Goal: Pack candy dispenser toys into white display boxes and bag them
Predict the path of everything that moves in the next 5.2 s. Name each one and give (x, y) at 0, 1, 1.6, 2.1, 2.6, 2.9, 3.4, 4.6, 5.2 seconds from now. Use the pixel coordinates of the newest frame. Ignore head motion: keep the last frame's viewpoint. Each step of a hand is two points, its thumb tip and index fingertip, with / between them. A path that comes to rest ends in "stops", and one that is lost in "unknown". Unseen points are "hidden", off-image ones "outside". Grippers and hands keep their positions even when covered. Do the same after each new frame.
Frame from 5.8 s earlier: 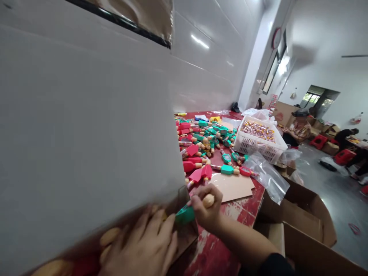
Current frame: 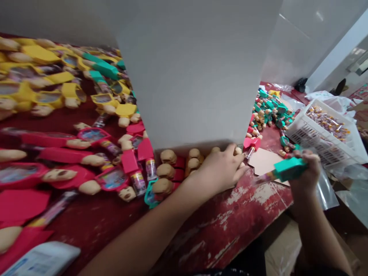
white display box with printed lid: (195, 157) (200, 161) (213, 190) (217, 238) (217, 220) (228, 219) (230, 215) (218, 214) (203, 214)
green candy dispenser toy: (287, 169) (234, 173) (244, 214) hidden hidden hidden hidden hidden hidden
left hand: (245, 166)/(239, 161) (242, 232)/(252, 174) unknown
right hand: (304, 155)/(305, 158) (234, 180)/(245, 152) (248, 218)/(247, 160) (304, 254)/(267, 229) (246, 238)/(260, 201) (246, 233)/(256, 201) (242, 270)/(252, 224) outside/(247, 229) (232, 200)/(248, 174)

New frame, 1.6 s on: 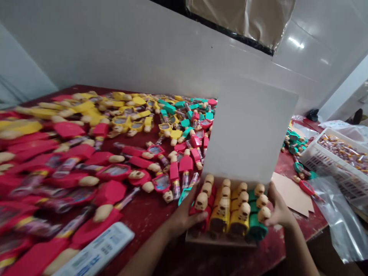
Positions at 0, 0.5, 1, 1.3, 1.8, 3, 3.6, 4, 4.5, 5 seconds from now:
white display box with printed lid: (233, 199) (238, 233) (234, 230) (244, 231) (245, 229) (235, 225) (222, 222) (223, 220) (233, 227) (228, 226)
right hand: (262, 226)/(261, 177) (306, 247)/(278, 231) (260, 253)/(273, 222) (260, 248)/(270, 222) outside/(266, 242) outside/(261, 242) (247, 215)/(262, 192) (246, 226)/(260, 196) outside/(238, 227) (241, 232)/(247, 201)

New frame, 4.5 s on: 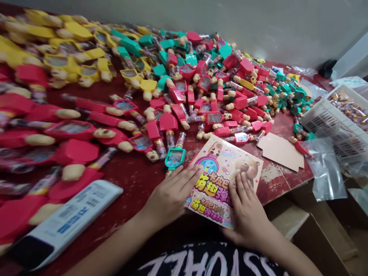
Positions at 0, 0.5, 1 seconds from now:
white display box with printed lid: (223, 182) (217, 182) (215, 183)
left hand: (194, 192)/(204, 171) (216, 231)/(227, 183) (229, 216)/(235, 196)
right hand: (220, 232)/(228, 182) (230, 187)/(238, 161) (238, 155)/(246, 162)

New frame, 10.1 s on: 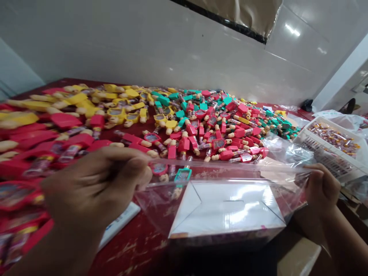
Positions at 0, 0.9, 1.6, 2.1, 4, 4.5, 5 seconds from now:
white display box with printed lid: (227, 212) (227, 210) (234, 189) (234, 188) (223, 206) (221, 193) (220, 193)
clear plastic bag: (224, 195) (227, 219) (233, 195) (233, 197) (221, 212) (220, 196) (220, 196)
right hand: (314, 178)/(301, 181) (282, 217)/(281, 234) (240, 205)/(235, 203) (209, 252)/(211, 247) (276, 243)/(265, 248) (254, 203)/(249, 221) (255, 211)/(254, 205)

